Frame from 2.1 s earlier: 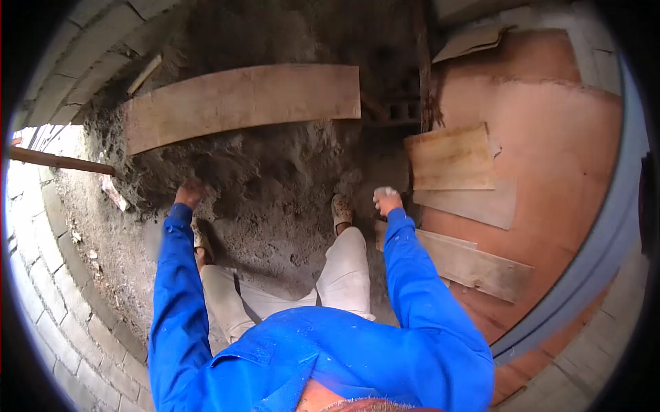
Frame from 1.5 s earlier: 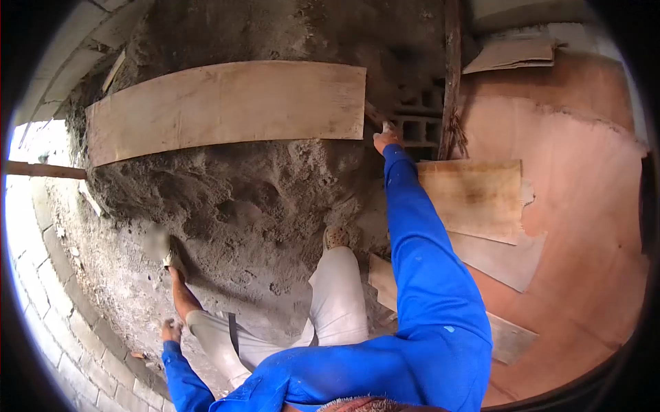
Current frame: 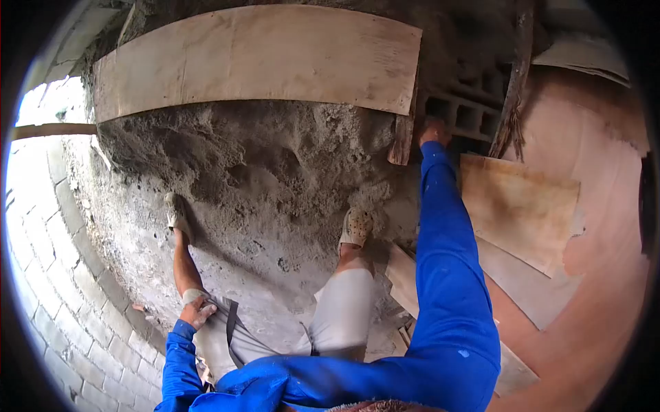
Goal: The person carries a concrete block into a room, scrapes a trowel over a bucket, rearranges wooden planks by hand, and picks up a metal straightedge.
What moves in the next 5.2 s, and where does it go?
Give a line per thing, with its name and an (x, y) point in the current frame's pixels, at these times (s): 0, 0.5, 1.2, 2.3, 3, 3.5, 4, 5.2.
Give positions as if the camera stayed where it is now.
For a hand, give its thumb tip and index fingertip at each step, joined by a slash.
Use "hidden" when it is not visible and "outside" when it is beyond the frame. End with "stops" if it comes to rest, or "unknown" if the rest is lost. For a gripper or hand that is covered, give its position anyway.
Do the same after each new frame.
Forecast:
hollow concrete block: (462, 117) (461, 125) (449, 149) (429, 166) (455, 195) (447, 184) (456, 213) (415, 226)
left hand: (214, 306)/(209, 295) (214, 294)/(209, 285) (190, 308)/(185, 301) (182, 302)/(177, 294) (167, 286)/(162, 277) (168, 322)/(160, 315) (175, 371)/(173, 370) (162, 368)/(158, 365)
right hand: (424, 129)/(429, 121) (446, 127)/(440, 129) (442, 164)/(439, 164) (411, 148)/(438, 137) (460, 205)/(478, 193) (443, 187)/(457, 184) (462, 222)/(470, 221) (422, 249)/(431, 236)

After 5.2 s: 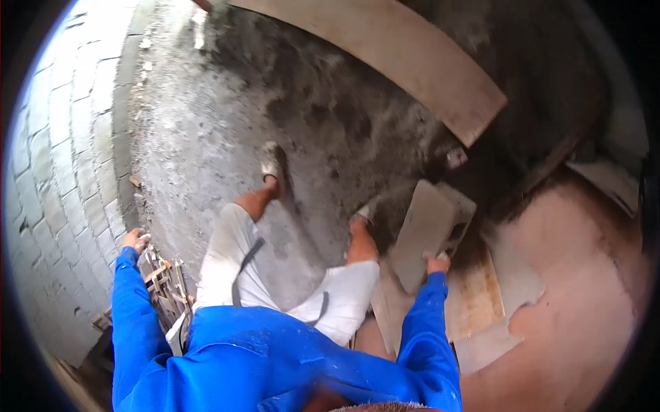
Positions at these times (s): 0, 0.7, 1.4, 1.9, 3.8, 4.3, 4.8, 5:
hollow concrete block: (431, 231) (202, 177) (118, 48) (119, 15) hidden hidden hidden hidden
left hand: (147, 233)/(144, 229) (106, 237)/(108, 233) (79, 179)/(80, 179) (63, 57)/(65, 54) unknown
right hand: (426, 251)/(436, 247) (199, 213)/(224, 195) (110, 58)/(122, 43) (107, 28)/(118, 18) unknown

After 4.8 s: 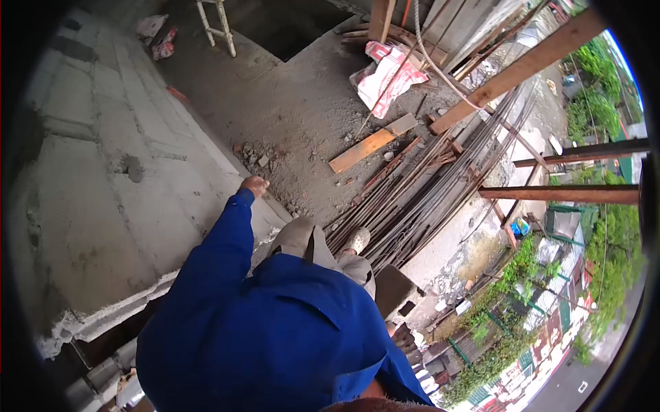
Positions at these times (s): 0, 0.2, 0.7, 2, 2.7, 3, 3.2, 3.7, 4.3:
hollow concrete block: (395, 294) (408, 274) (406, 200) (290, 51) (226, 30) (208, 24) (197, 13) (186, 24) (166, 11)
left hand: (267, 179)/(263, 183) (247, 178)/(244, 184) (242, 170)/(243, 175) (163, 87)/(165, 92) (159, 32)/(162, 35) (182, 8)/(182, 18) (190, 6)/(187, 17) (175, 29)/(172, 34) (157, 11)/(154, 15)
right hand: (375, 317)/(380, 322) (393, 299)/(404, 302) (402, 231)/(415, 228) (291, 56)/(308, 50) (226, 30)/(235, 26) (208, 23)/(214, 21) (198, 19)/(202, 18) (185, 25)/(186, 26) (169, 15)/(172, 15)

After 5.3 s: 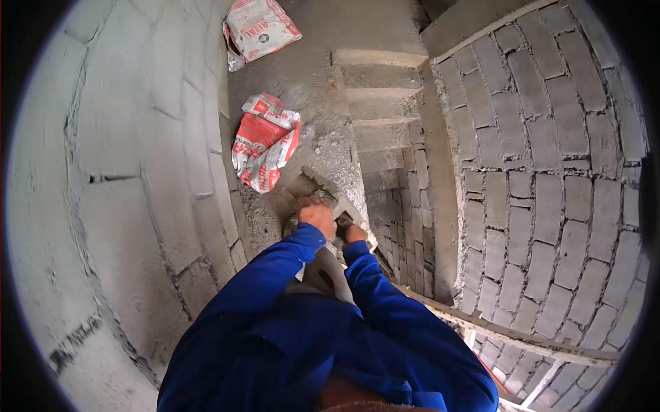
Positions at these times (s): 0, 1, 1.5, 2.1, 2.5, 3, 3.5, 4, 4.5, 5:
hollow concrete block: (330, 204) (366, 153) (368, 67) (389, 21) (399, 3) outside outside outside (517, 26) (536, 72)
left hand: (328, 218)/(321, 209) (249, 29)/(240, 31) outside outside outside outside outside outside (537, 26)/(532, 24) (562, 75)/(557, 74)
right hand: (340, 221)/(343, 219) (384, 135)/(388, 140) (382, 33)/(380, 34) outside outside outside outside (491, 1)/(488, 0) (518, 37)/(515, 35) (540, 76)/(538, 75)

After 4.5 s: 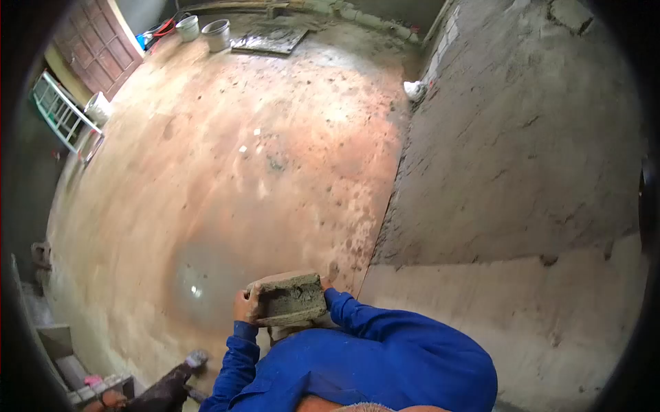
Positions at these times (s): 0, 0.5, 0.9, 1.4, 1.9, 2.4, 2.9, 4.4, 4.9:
hollow concrete block: (289, 300) (321, 206) (345, 155) (352, 108) (360, 70) (365, 45) (371, 36) (385, 30) (385, 30)
left hand: (259, 289)/(251, 300) (287, 129)/(277, 142) (326, 58)/(320, 71) (343, 30)/(335, 40) (355, 6)/(351, 16) outside/(357, 5) (359, 6)/(359, 9) outside (321, 7)/(319, 10)
right hand: (313, 271)/(311, 276) (341, 171)/(333, 176) (361, 109)/(353, 111) (375, 69)/(368, 70) (380, 33)/(379, 37) (378, 10)/(380, 13) (378, 3)/(379, 5) (390, 14)/(392, 15) outside/(377, 1)

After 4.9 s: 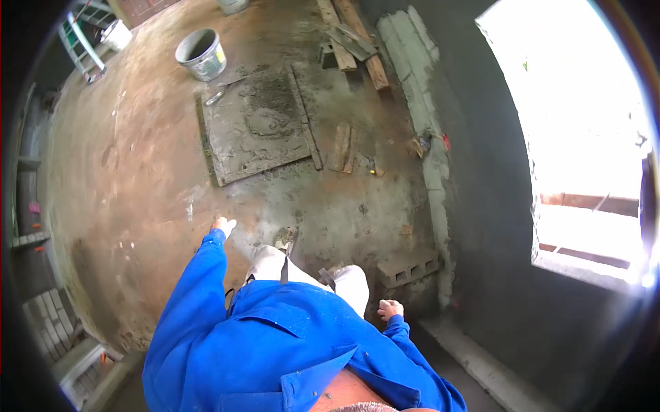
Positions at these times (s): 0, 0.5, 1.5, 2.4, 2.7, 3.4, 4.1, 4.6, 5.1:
wooden plastering float: (351, 42) (351, 42) (351, 42) (351, 42) (351, 42) (351, 42) (351, 42) (353, 46) (278, 19)
left hand: (236, 220)/(228, 222) (221, 210)/(215, 216) (232, 96)/(226, 104) (221, 7)/(221, 9) outside outside (344, 16)/(346, 21) (349, 44)/(354, 47) (276, 16)/(282, 21)
right hand: (383, 299)/(384, 299) (386, 220)/(387, 219) (370, 92)/(369, 93) outside outside outside outside outside (263, 13)/(263, 16)

